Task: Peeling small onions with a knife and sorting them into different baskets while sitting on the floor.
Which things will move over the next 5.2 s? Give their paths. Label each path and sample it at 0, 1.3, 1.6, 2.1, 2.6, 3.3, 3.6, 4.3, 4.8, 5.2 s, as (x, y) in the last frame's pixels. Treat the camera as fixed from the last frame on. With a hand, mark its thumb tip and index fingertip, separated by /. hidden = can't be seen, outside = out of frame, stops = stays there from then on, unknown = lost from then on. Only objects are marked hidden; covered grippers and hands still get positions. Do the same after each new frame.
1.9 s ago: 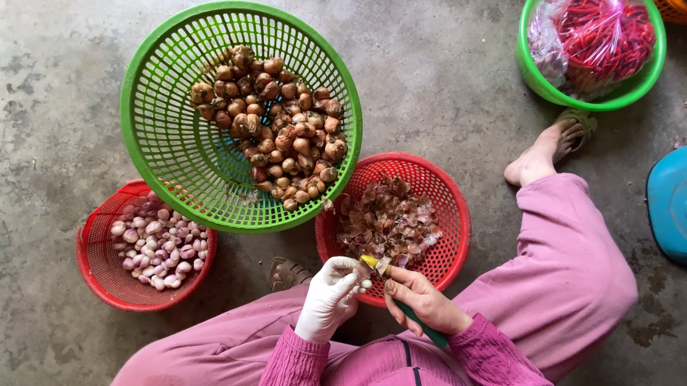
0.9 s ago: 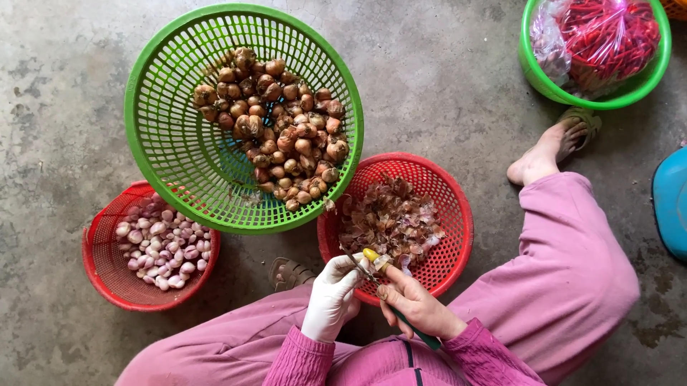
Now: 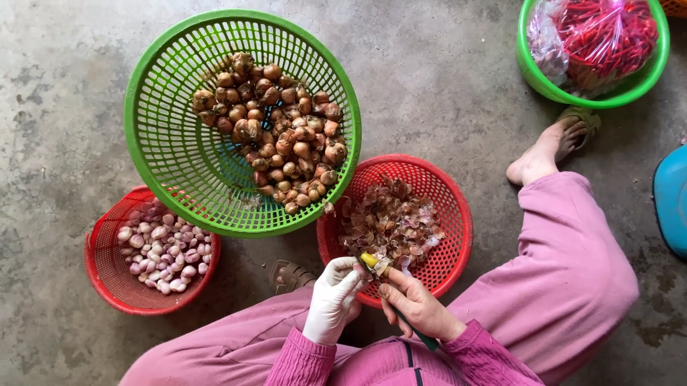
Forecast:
small shallot: (362, 272) (359, 271) (358, 268) (355, 269) (350, 264) (357, 271) stops
left hand: (355, 275)/(354, 263) (353, 277)/(353, 262) (353, 272)/(352, 262) (354, 280)/(345, 255) (347, 268)/(341, 258) (355, 275)/(348, 262) (353, 274)/(350, 259) (353, 272)/(350, 261) stops

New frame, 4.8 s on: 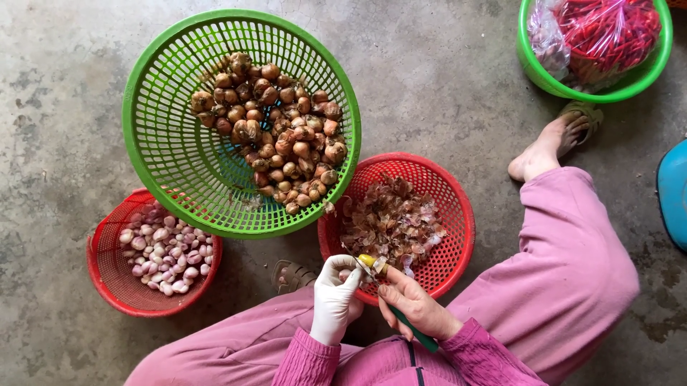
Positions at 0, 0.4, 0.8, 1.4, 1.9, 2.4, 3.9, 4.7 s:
green-handled knife: (392, 307) (394, 306) (390, 303) (401, 297) (385, 297) (387, 304) (380, 299) (378, 298)
right hand: (382, 288)/(364, 267) (384, 287)/(365, 274) (384, 292)/(365, 276) (393, 276)/(378, 261) (379, 293)/(366, 281) (380, 293)/(364, 274) (374, 293)/(362, 273) (372, 293)/(361, 282)

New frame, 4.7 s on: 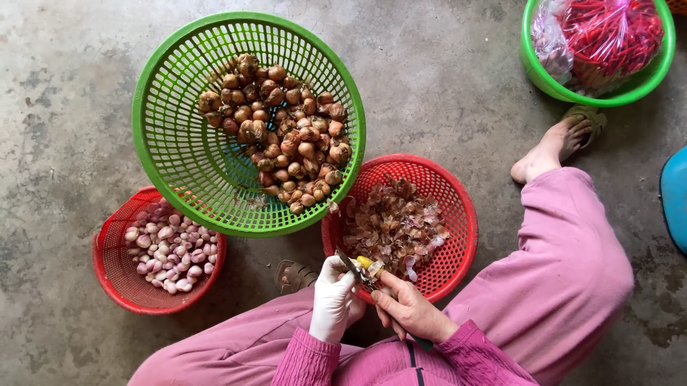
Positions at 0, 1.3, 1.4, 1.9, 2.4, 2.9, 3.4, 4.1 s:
small shallot: hidden hidden hidden (323, 264) (347, 264) (349, 267) (358, 274) (353, 268)
left hand: (354, 273)/(347, 263) (349, 272)/(346, 268) (313, 266)/(314, 263) (322, 269)/(324, 248) (343, 271)/(343, 256) (350, 276)/(344, 266) (356, 278)/(349, 269) (354, 274)/(350, 263)
right hand: (375, 295)/(364, 283) (374, 286)/(365, 264) stops

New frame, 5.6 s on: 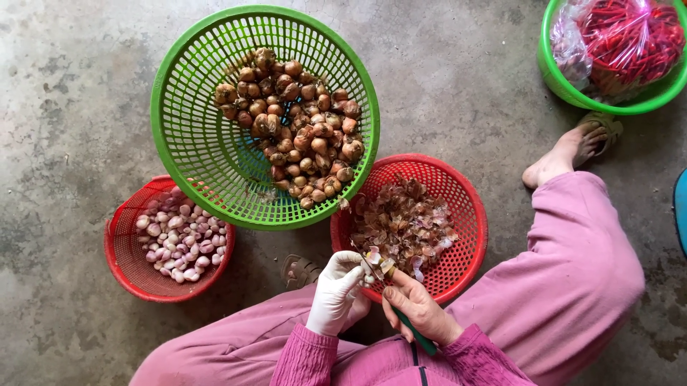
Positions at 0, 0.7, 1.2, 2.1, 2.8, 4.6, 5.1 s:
left hand: (359, 270)/(357, 259) (365, 272)/(360, 259) (369, 269)/(367, 259) (359, 268)/(357, 260) (231, 263)/(219, 241) (303, 242)/(299, 221) (321, 229)/(321, 209)
right hand: (388, 289)/(372, 269) (384, 288)/(376, 259) (385, 288)/(377, 260) (388, 289)/(374, 265) (392, 281)/(384, 266) (357, 203)/(339, 189) unknown

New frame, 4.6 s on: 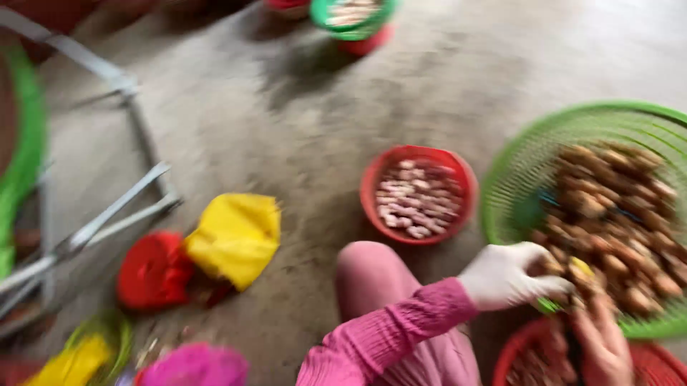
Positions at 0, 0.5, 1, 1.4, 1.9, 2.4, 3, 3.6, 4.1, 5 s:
round shallot: (550, 266) (560, 266) (571, 267) (591, 343) (595, 366) (577, 352) (584, 361) (582, 366) (588, 357) (598, 364)
left hand: (560, 290)/(545, 272) (557, 295)/(550, 283) (564, 272)/(577, 259) (587, 352)/(608, 329) (591, 368)/(595, 360) (574, 358)/(574, 348) (578, 364)/(588, 352) (575, 365)/(590, 356) (585, 369)/(589, 353) (595, 364)/(598, 354)

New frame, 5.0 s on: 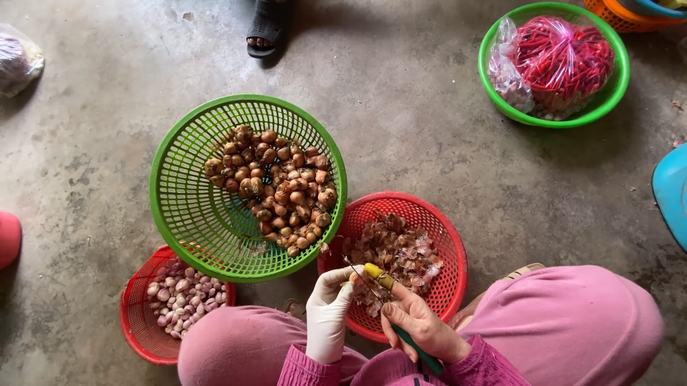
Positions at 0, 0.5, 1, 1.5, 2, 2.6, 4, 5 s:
green-handled knife: (393, 320) (397, 321) (405, 317) (404, 316) (389, 303) (403, 311) (394, 319) (389, 311)
right hand: (386, 307)/(369, 273) (391, 302)/(372, 268) (397, 298)/(376, 279) (395, 295)/(373, 276) (383, 307)/(369, 275) (396, 291)/(377, 271) (391, 306)/(367, 284) (386, 307)/(368, 282)

